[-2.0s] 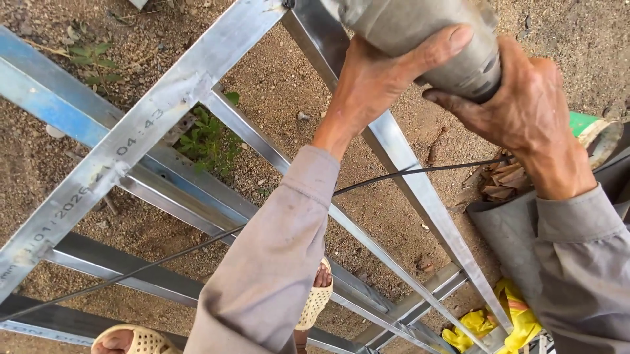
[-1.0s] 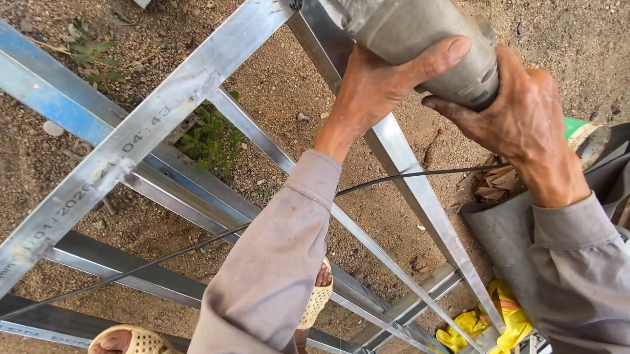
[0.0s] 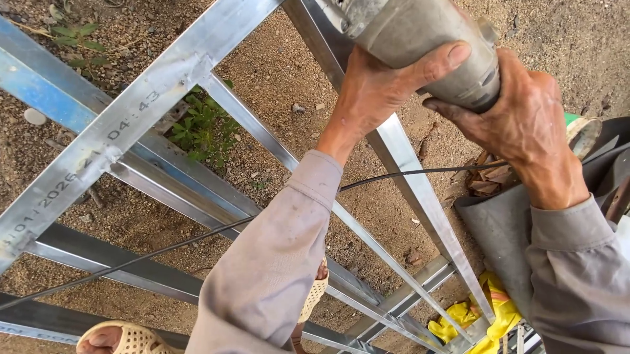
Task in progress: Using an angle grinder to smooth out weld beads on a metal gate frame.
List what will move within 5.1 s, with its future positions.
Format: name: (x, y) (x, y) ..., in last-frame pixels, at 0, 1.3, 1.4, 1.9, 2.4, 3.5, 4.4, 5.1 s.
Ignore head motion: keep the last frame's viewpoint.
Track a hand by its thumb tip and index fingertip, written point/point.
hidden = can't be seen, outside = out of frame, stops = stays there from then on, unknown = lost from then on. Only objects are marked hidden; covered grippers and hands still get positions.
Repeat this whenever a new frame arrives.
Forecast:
grey corded angle grinder: (411, 31) (412, 39) (406, 43) (406, 44) (402, 44) (414, 29) (417, 21) (419, 97)
left hand: (459, 53)/(439, 14) (452, 67)/(434, 25) (451, 67)/(436, 29) (447, 68)/(434, 22) (444, 75)/(422, 28) (445, 57)/(441, 44) (453, 42)/(456, 19) (447, 167)/(453, 103)
right hand: (428, 111)/(487, 69) (428, 117)/(482, 75) (427, 119)/(481, 77) (425, 119)/(480, 80) (425, 124)/(476, 60) (411, 116)/(462, 91) (424, 111)/(485, 64) (406, 189)/(454, 188)

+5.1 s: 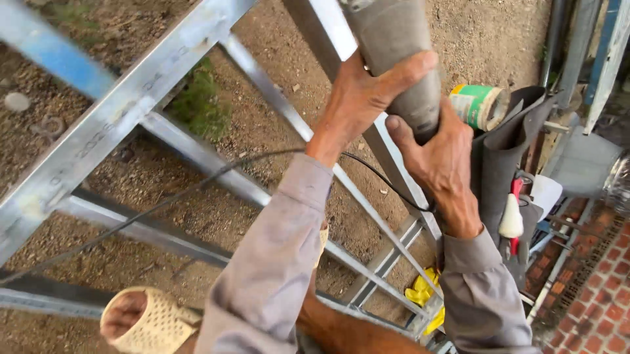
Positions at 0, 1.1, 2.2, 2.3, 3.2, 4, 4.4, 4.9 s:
grey corded angle grinder: (394, 41) (365, 4) (363, 6) (362, 6) (363, 19) stops
left hand: (428, 62)/(416, 45) (393, 22)/(383, 22) (388, 21)/(387, 30) (388, 22)/(387, 30) (387, 35)/(389, 43) (387, 39)/(390, 47) (388, 42)/(390, 51) (388, 36)/(389, 41)
right hand: (390, 119)/(421, 120) (350, 79)/(381, 84) (354, 85)/(393, 89) (353, 85)/(391, 89) (353, 98)/(391, 99) stops

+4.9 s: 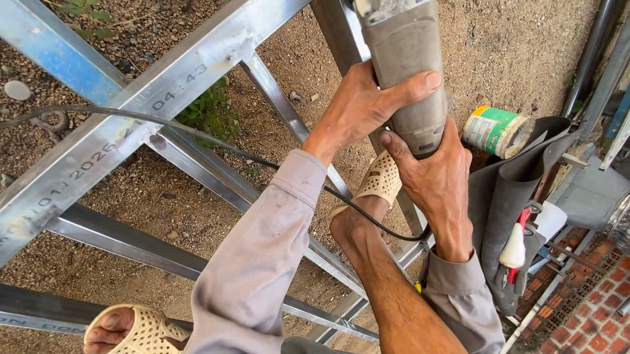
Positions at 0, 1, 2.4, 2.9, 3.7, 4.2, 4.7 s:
grey corded angle grinder: (404, 51) (408, 40) (407, 40) (415, 26) (416, 23) (414, 20) (414, 18)
left hand: (433, 83)/(427, 75) (438, 69)/(431, 67) (435, 73)/(430, 70) (443, 56)/(438, 53) (446, 52)/(442, 48) (445, 49)/(443, 45) (445, 45)/(442, 40)
right hand: (383, 132)/(421, 131) (387, 123)/(427, 121) (386, 125)/(426, 121) (389, 113)/(426, 114) (391, 111)/(427, 109) stops

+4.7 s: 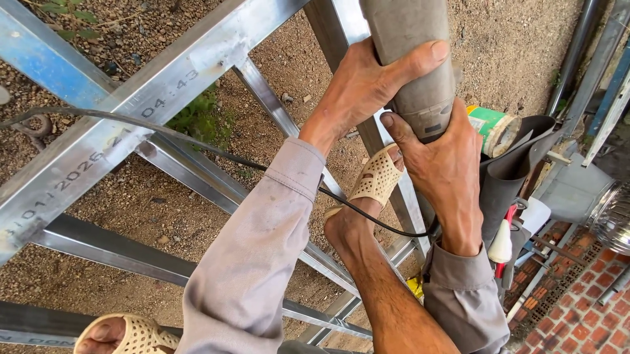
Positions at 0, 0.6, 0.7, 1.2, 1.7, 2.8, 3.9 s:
grey corded angle grinder: (408, 26) (408, 26) (408, 26) (404, 35) (407, 39) (413, 37) (343, 90)
left hand: (439, 55)/(435, 48) (437, 58)/(433, 54) (437, 57)/(436, 51) (435, 67)/(434, 62) (435, 75)/(429, 71) (449, 67)/(442, 47) (404, 141)/(380, 102)
right hand: (385, 113)/(421, 117) (384, 115)/(425, 107) (385, 113)/(422, 113) (383, 122)/(422, 113) (384, 130)/(420, 129) (404, 107)/(452, 83) (377, 183)/(407, 142)

